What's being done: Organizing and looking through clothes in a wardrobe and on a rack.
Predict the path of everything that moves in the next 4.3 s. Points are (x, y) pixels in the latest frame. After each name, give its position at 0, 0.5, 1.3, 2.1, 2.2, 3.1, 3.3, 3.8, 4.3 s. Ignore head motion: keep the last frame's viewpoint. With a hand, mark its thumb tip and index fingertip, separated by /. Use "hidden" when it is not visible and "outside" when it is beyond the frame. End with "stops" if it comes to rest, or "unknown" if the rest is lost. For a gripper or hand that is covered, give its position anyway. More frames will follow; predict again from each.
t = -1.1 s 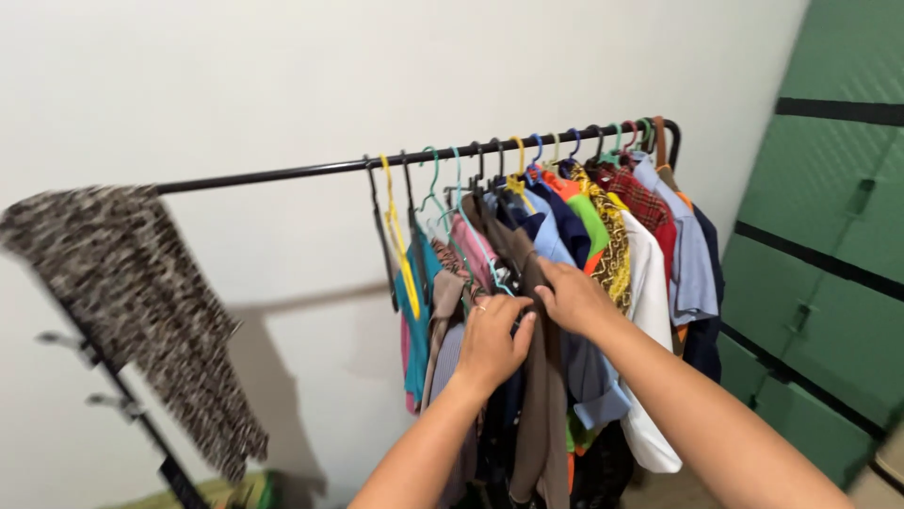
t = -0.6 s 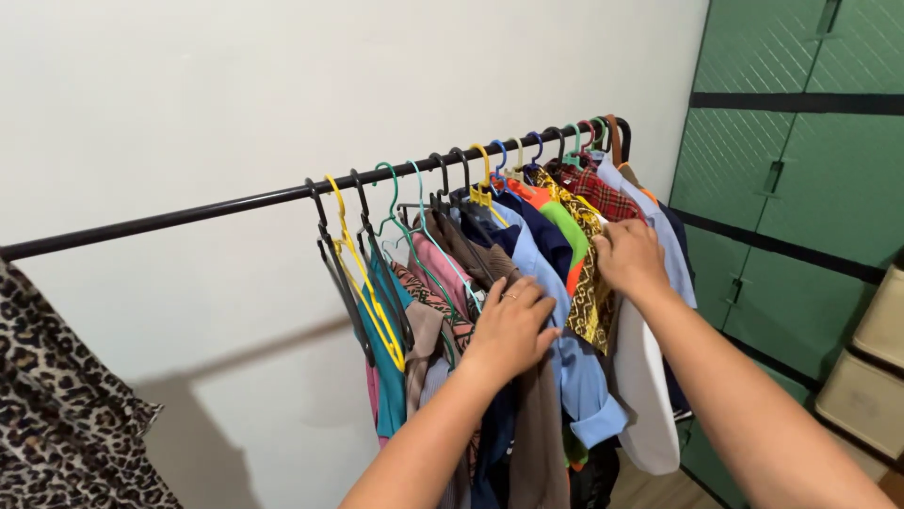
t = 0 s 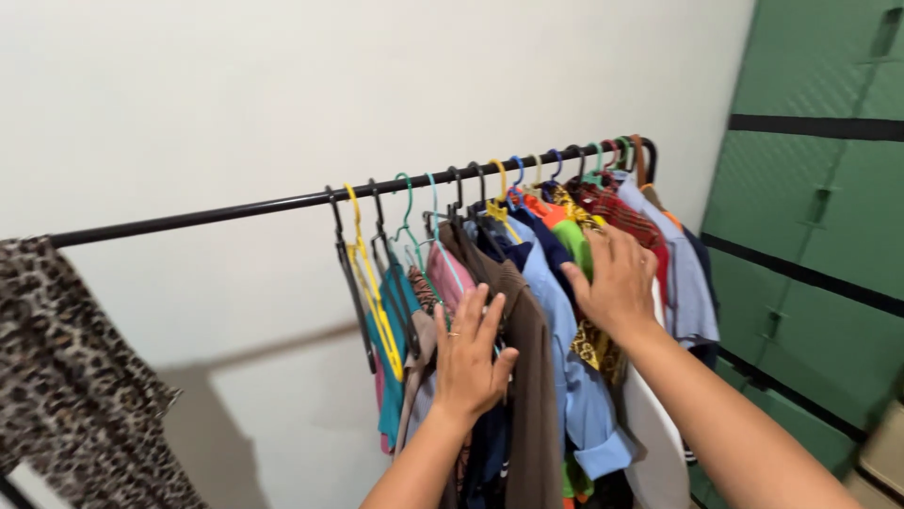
brown garment: (528, 368) (520, 390) (521, 366) (521, 366) (521, 366) hidden hidden hidden hidden
pink and black patterned garment: (425, 294) (425, 294) (430, 416) (454, 352) (454, 352) hidden hidden hidden hidden
beige and grey garment: (418, 382) (423, 421) (381, 453) (423, 403) hidden hidden hidden hidden hidden
left hand: (520, 346)/(499, 295) (445, 373)/(398, 324) (388, 410)/(365, 368) (532, 450)/(487, 408) (619, 474)/(584, 422) unknown
right hand: (566, 266)/(591, 231) (455, 334)/(452, 294) (466, 385)/(441, 348) (591, 499)/(582, 474) (724, 497)/(718, 463) unknown

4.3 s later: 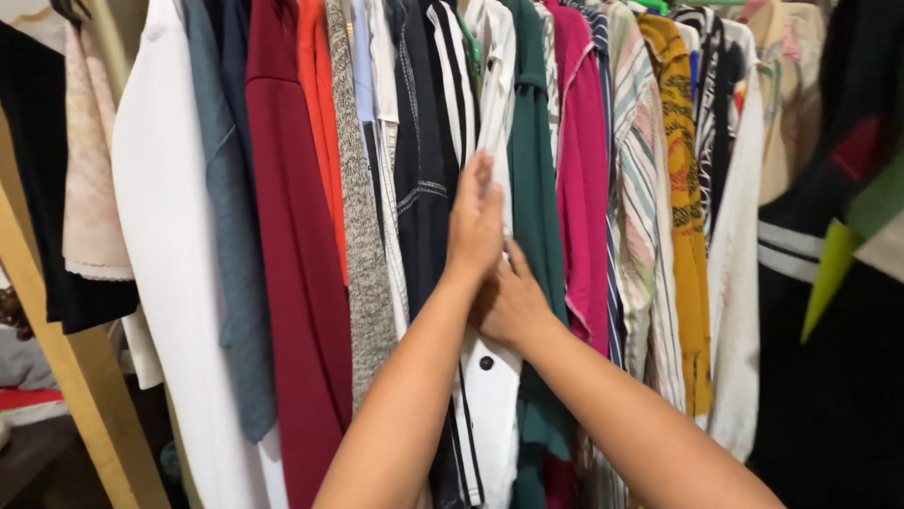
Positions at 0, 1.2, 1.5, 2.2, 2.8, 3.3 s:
white blouse with black polka dots: (492, 269) (555, 249) (540, 248) (457, 251) (441, 245) (443, 184)
dark green long-sleeved garment: (537, 226) (537, 226) (537, 226) (539, 240) (546, 237) (534, 256)
black jacket with white stripes: (455, 240) (400, 280) (403, 276) (394, 295) (391, 282) (411, 226)
left hand: (502, 192)/(487, 153) (409, 252)/(401, 234) (428, 257)/(429, 231) (427, 246)/(426, 194) (433, 259)/(401, 233) (478, 234)/(461, 219)
right hand: (470, 299)/(464, 259) (598, 283)/(590, 238) (561, 294)/(595, 234) (525, 265)/(526, 218) (566, 282)/(541, 261) (544, 255)/(535, 209)

